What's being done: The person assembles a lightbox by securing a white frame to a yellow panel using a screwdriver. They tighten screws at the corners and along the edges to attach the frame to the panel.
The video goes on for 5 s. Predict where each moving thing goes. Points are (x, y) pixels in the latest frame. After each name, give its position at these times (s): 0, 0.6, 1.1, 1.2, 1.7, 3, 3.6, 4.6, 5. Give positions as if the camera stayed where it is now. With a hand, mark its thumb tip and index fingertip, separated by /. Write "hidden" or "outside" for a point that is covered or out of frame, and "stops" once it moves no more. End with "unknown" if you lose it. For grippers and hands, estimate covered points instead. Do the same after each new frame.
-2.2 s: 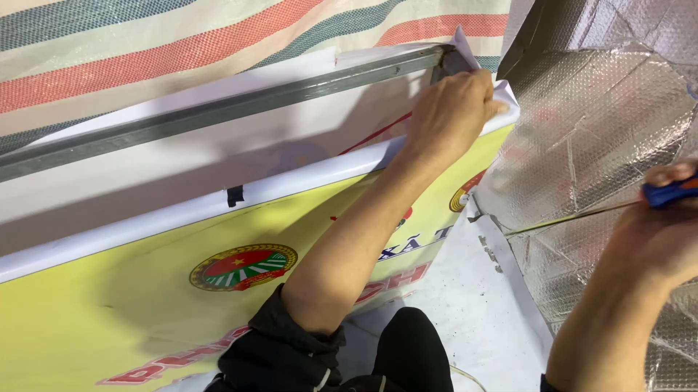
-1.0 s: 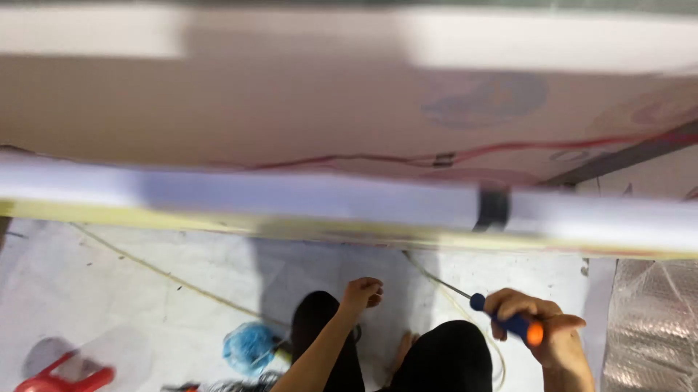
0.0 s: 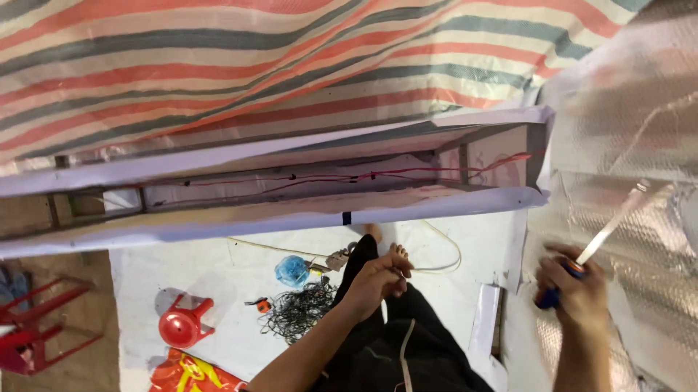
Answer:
blue and orange screwdriver: (578, 264) (568, 208) (553, 202) (548, 201) (566, 201) (537, 238) (542, 203) (539, 185) (540, 174)
yellow and white banner lightbox: (284, 191) (308, 179) (310, 181) (310, 181) (312, 181) stops
left hand: (399, 279)/(411, 273) (496, 205)/(492, 196) (506, 197)/(490, 198) (507, 196)/(491, 198) (506, 198)/(495, 200) (524, 191)/(507, 201) (506, 193)/(500, 196) (518, 189)/(507, 193) (515, 185)/(507, 190)
right hand: (547, 259)/(551, 249) (531, 211)/(550, 199) (527, 202)/(540, 192) (531, 200)/(540, 195) (537, 197)/(545, 194) (539, 224)/(538, 229) (538, 182)/(539, 191) (527, 182)/(537, 182) (520, 195)/(538, 173)

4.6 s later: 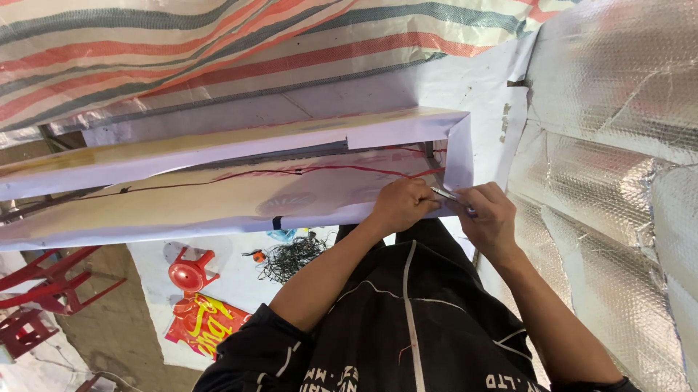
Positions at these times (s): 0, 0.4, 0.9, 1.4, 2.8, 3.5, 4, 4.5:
blue and orange screwdriver: (460, 203) (461, 193) (467, 177) (466, 182) (470, 180) (469, 179) (465, 178) (462, 179)
yellow and white banner lightbox: (245, 185) (245, 187) (246, 187) (242, 187) (250, 186) (252, 186) (253, 187) (262, 187)
left hand: (439, 207)/(431, 206) (437, 202)/(432, 203) (436, 203)/(434, 204) (400, 203)/(394, 204) (399, 203)/(394, 205) (384, 232)/(391, 217) (402, 244)/(414, 230) (441, 222)/(440, 220)
right hand: (451, 198)/(458, 200) (440, 212)/(458, 193) (443, 206)/(455, 193) (447, 197)/(461, 196) (449, 199)/(464, 198) (446, 198)/(464, 196) stops

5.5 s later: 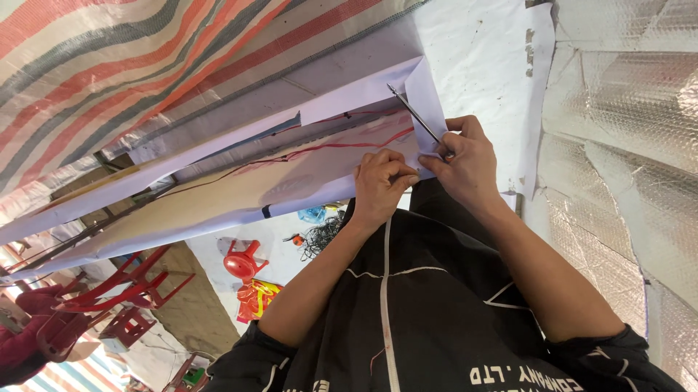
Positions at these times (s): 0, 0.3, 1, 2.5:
blue and orange screwdriver: (435, 138) (434, 139) (442, 132) (489, 252)
left hand: (420, 178)/(415, 176) (422, 179)/(415, 175) (407, 182)/(407, 169) (414, 181)/(402, 169)
right hand: (423, 160)/(440, 157) (422, 161)/(440, 156) (424, 157)/(443, 154) (474, 295)/(499, 246)

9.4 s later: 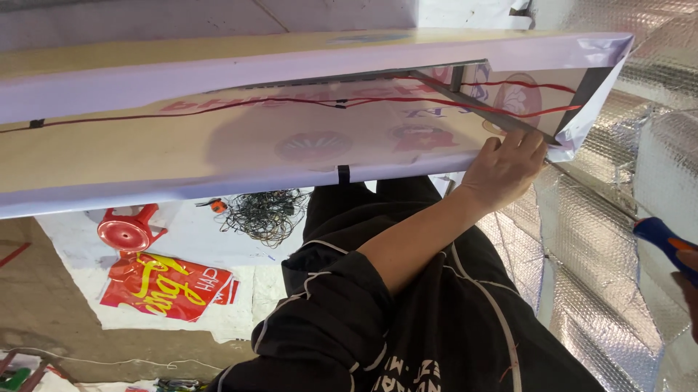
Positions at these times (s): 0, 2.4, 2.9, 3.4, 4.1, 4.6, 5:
blue and orange screwdriver: hidden hidden hidden (652, 216) (504, 217) (372, 202) (349, 216)
yellow and white banner lightbox: (294, 125) (290, 121) (286, 115) (256, 72) stops
left hand: (534, 154)/(532, 155) (534, 155)/(534, 153) (534, 155)/(536, 147) (293, 177)/(270, 179) (157, 195)/(174, 164) (39, 190)/(19, 195) (30, 194)/(4, 185)

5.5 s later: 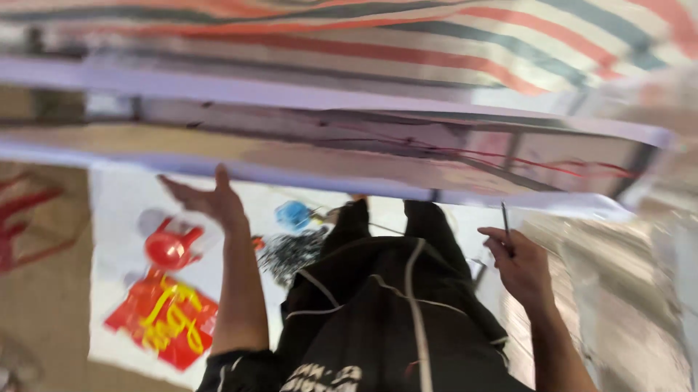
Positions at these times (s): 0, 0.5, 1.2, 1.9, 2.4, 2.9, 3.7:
blue and orange screwdriver: (508, 237) (671, 222) (662, 201) (679, 187) (667, 149) (684, 149) (690, 133)
yellow and white banner lightbox: (327, 136) (400, 144) (438, 133) (429, 134) (404, 141) stops
left hand: (226, 167)/(167, 177) (566, 208)/(577, 190) (645, 189)/(613, 193) (669, 186)/(645, 196) (650, 181)/(639, 185) (626, 135)/(629, 134) (639, 138)/(644, 132)
right hand: (492, 241)/(485, 231) (633, 235)/(649, 214) (635, 214)/(633, 206) (657, 173)/(647, 174) (643, 160)/(647, 176) (657, 157)/(658, 174) (663, 134)/(663, 141)

